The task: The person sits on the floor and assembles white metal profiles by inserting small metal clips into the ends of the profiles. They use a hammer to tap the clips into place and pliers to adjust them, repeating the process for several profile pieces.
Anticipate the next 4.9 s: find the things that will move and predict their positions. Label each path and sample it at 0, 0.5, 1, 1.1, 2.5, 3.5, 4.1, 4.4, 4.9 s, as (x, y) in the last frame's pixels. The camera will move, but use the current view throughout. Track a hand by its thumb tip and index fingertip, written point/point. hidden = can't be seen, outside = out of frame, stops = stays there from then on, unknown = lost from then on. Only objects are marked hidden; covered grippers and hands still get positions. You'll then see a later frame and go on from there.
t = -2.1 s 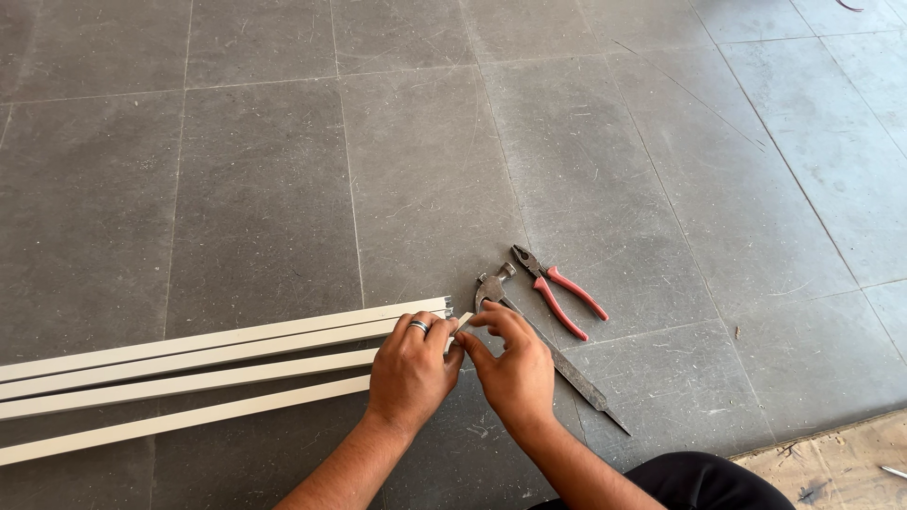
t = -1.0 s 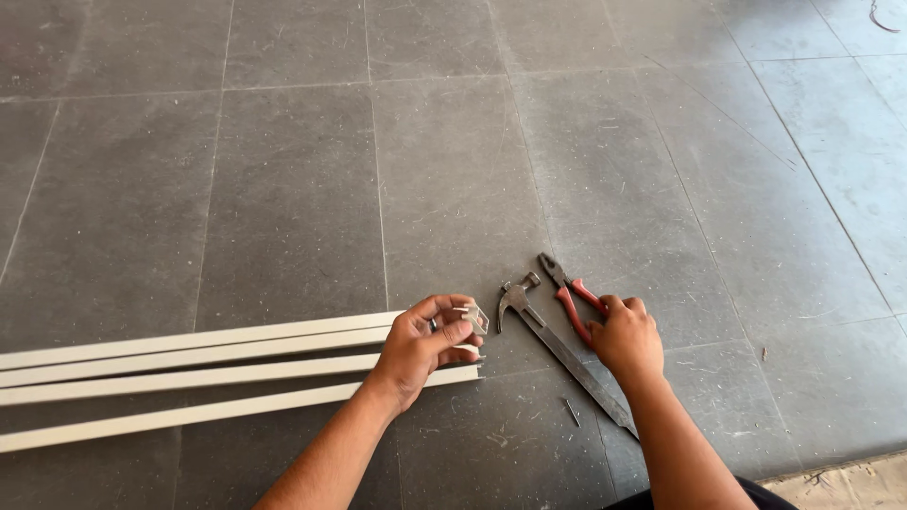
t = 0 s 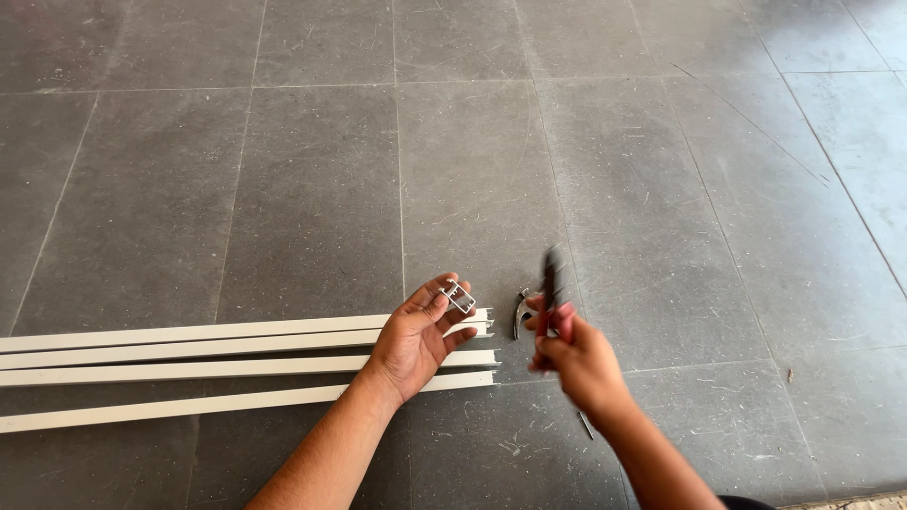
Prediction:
small metal clip: (459, 297) (441, 285) (462, 289) (462, 288) (460, 290) (442, 279) (454, 285) (459, 286) (465, 287)
red-handled pliers: (553, 305) (522, 317) (506, 327) (507, 327) (503, 331) (524, 316) (497, 328) stops
left hand: (445, 296)/(458, 279) (434, 285)/(446, 273) (454, 294)/(462, 287) (455, 294)/(461, 287) (455, 301)/(456, 288) (428, 282)/(443, 279) (442, 290)/(454, 282) (450, 293)/(456, 286) (455, 297)/(458, 286)
right hand: (547, 341)/(542, 313) (541, 345)/(533, 307) (533, 354)/(523, 320) (531, 354)/(523, 322) (513, 337)/(516, 333) (540, 344)/(530, 308) (523, 349)/(514, 314) (527, 356)/(515, 312) (533, 362)/(520, 310)

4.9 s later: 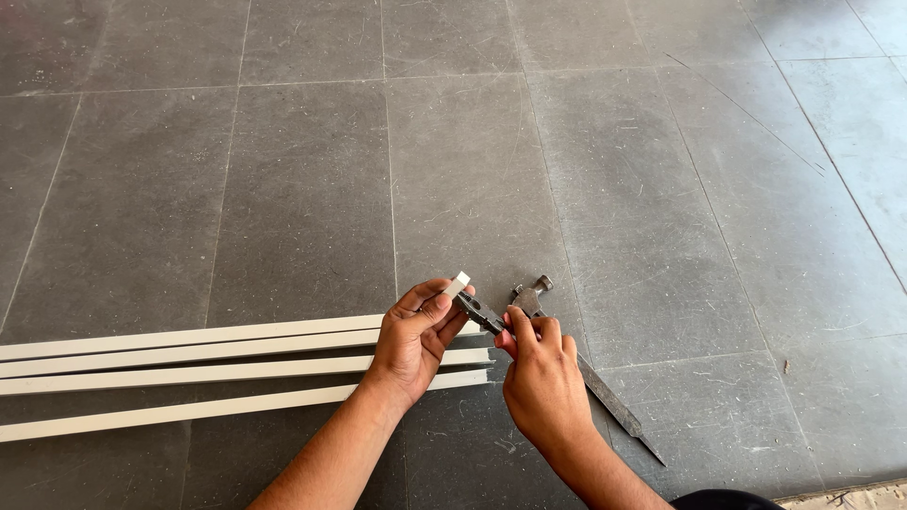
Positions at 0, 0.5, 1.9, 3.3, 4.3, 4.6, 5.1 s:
small metal clip: (456, 286) (454, 284) (433, 284) (449, 305) (454, 311) (461, 318) (461, 320)
red-handled pliers: (497, 327) (492, 327) (519, 307) (519, 309) (523, 314) (531, 320) (530, 323)
left hand: (447, 297)/(450, 286) (447, 298)/(449, 285) (414, 287)/(431, 291) (454, 318)/(462, 289) (461, 322)/(466, 298) (464, 329)/(469, 306) (464, 332)/(470, 309)
right hand: (528, 361)/(513, 309) (509, 345)/(506, 325) (523, 337)/(532, 304) (545, 318)/(516, 276) (544, 326)/(532, 286) (524, 323)/(536, 305) (522, 329)/(530, 313)

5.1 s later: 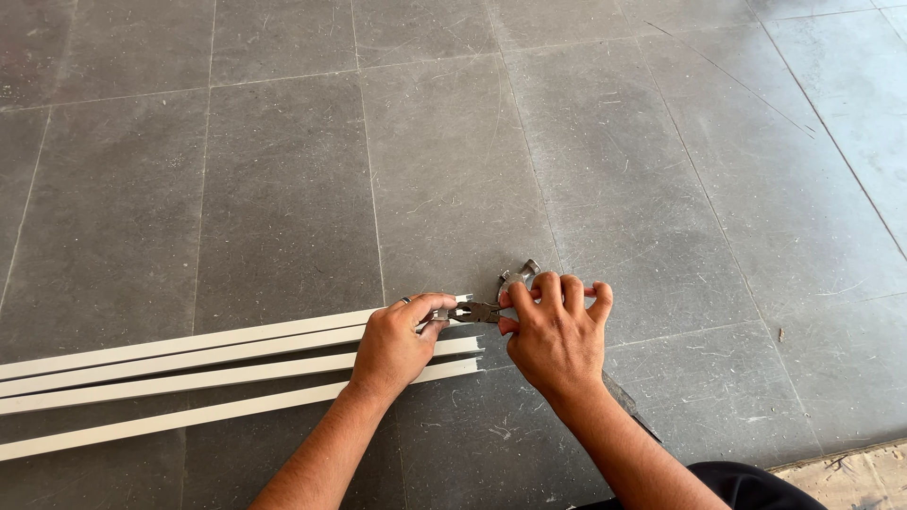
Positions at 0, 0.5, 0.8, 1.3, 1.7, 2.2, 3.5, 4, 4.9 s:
small metal clip: (444, 313) (443, 313) (444, 315) (445, 317) (429, 298) (443, 290) (486, 327) (464, 308) (457, 331)
red-handled pliers: (509, 312) (508, 313) (509, 313) (510, 315) (539, 298) (632, 308) stops
left hand: (447, 324)/(451, 301) (448, 325)/(452, 302) (448, 327)/(452, 303) (449, 328)/(453, 304) (433, 308)/(430, 287) (450, 305)/(444, 277) (495, 343)/(489, 314) (467, 324)/(463, 293) (454, 345)/(450, 320)
right hand: (506, 318)/(513, 301) (506, 322)/(513, 303) (506, 321)/(513, 304) (506, 323)/(514, 305) (548, 304)/(544, 284) (598, 339)/(610, 335) (505, 327)/(503, 305) (514, 329)/(510, 309) (485, 346)/(475, 324)

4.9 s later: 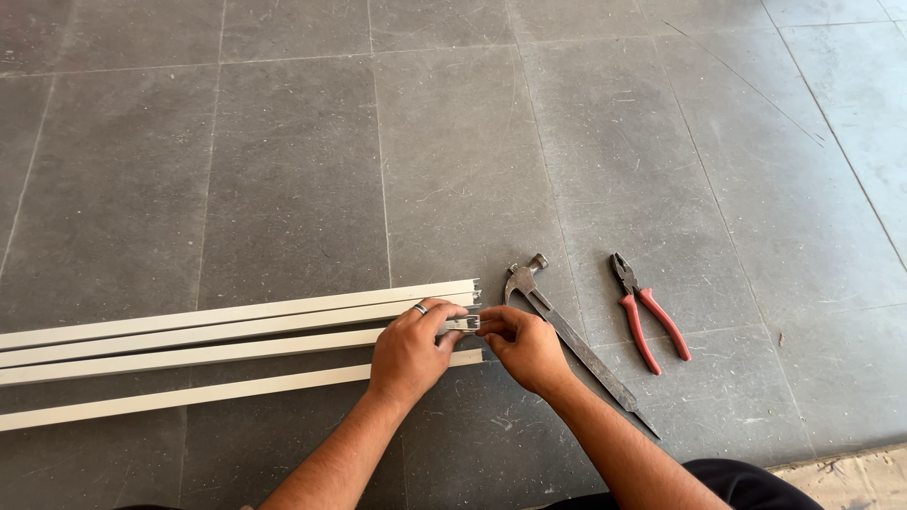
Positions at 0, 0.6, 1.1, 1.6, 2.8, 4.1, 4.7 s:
small metal clip: (463, 323) (457, 327) (457, 327) (457, 327) (455, 329) (451, 339) (460, 348)
claw hammer: (574, 343) (574, 343) (574, 343) (574, 343) (567, 323) (555, 330) (520, 349)
shorter white metal profile: (238, 351) (238, 351) (238, 351) (238, 351) (238, 351) (224, 370) (237, 409)
wide white metal profile: (241, 388) (241, 388) (241, 388) (241, 388) (241, 388) (234, 404) (249, 445)
left hand: (461, 336)/(458, 311) (457, 344)/(452, 321) (458, 343)/(451, 321) (457, 343)/(450, 319) (456, 343)/(451, 322) (449, 346)/(439, 332) (458, 362)/(447, 346)
right hand: (490, 339)/(481, 317) (494, 333)/(487, 310) (506, 317)/(502, 299) (510, 314)/(506, 296) (542, 309)/(555, 299) (522, 300)/(532, 303) (477, 323)/(483, 314)

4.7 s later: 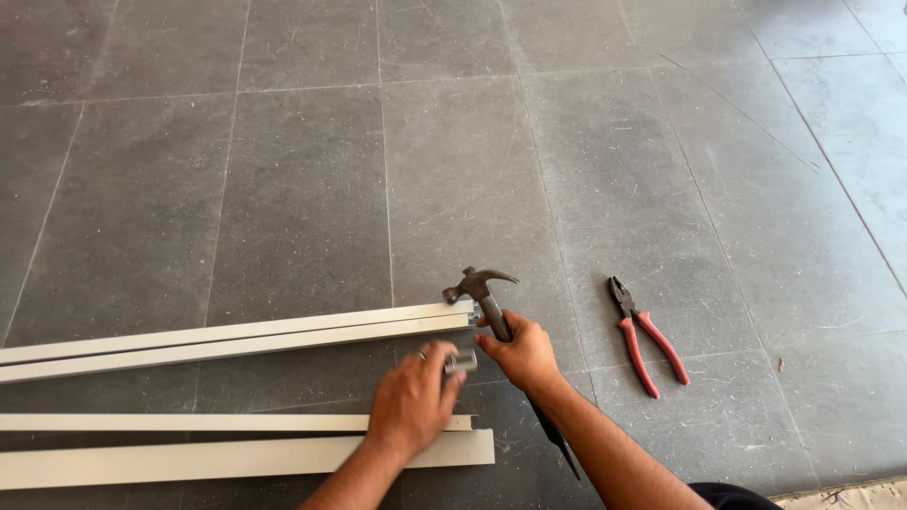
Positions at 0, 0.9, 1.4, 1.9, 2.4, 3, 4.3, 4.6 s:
small metal clip: (461, 361) (461, 335) (461, 337) (461, 336) (464, 335) (463, 334) (456, 337) (466, 336)
claw hammer: (519, 363) (524, 374) (520, 370) (518, 360) (527, 349) (527, 348) (511, 341) (526, 339)
long white metal profile: (237, 331) (237, 331) (247, 334) (249, 317) (257, 319) stops
long white metal profile: (237, 347) (247, 349) (247, 349) (258, 349) stops
left hand: (458, 375)/(448, 359) (455, 349)/(451, 329) (456, 352)/(449, 331) (460, 354)/(455, 327) stops
right hand: (477, 337)/(484, 329) (480, 349)/(483, 343) (481, 347)/(482, 335) (482, 343)/(480, 316) (493, 333)/(491, 311) (495, 331)/(495, 311) (463, 324)/(481, 318) (490, 313)/(495, 309)

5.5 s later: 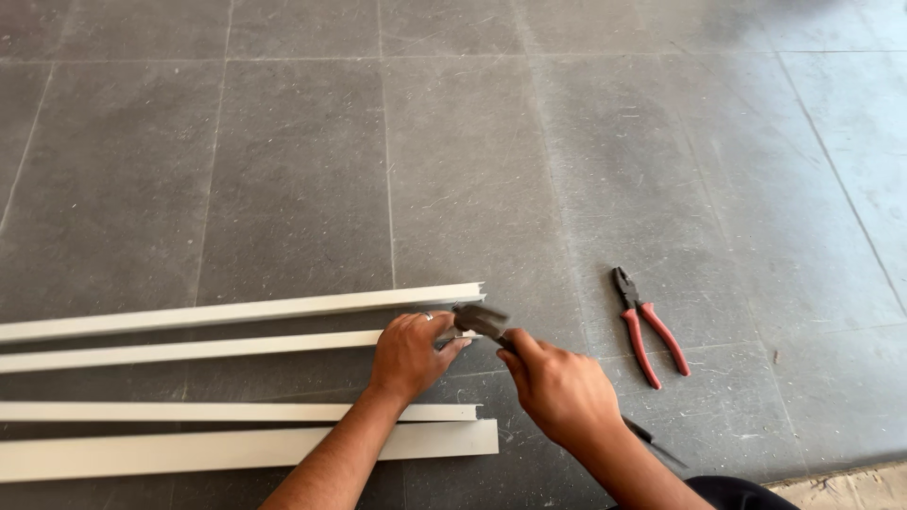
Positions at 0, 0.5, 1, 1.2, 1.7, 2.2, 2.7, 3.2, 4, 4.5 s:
small metal clip: (462, 331) (448, 310) (466, 289) (467, 302) (469, 298) (469, 297) (469, 299) (436, 257) (547, 359) (561, 390)
claw hammer: (556, 380) (569, 332) (556, 324) (554, 324) (553, 321) (552, 322) (552, 342) (571, 325) (587, 347) (587, 347)
wide white metal profile: (248, 449) (248, 449) (248, 449) (248, 449) (248, 449) (248, 449) (248, 449) (248, 449) (248, 449) (186, 461)
left hand: (465, 346)/(452, 329) (451, 324)/(440, 306) (466, 310)/(457, 287) (468, 315)/(458, 295) (469, 315)/(460, 296) (470, 315)/(460, 297) (469, 314)/(460, 293) (444, 272)/(435, 256) (451, 441)/(443, 351) (374, 399)/(370, 373)
right hand: (505, 354)/(516, 341) (535, 300)/(542, 308) (526, 294)/(532, 301) (526, 294)/(531, 304) (523, 295)/(529, 305) (522, 295)/(528, 303) (517, 312)/(524, 309) (546, 298)/(558, 300) (520, 364)/(526, 349) (482, 445)/(490, 405)

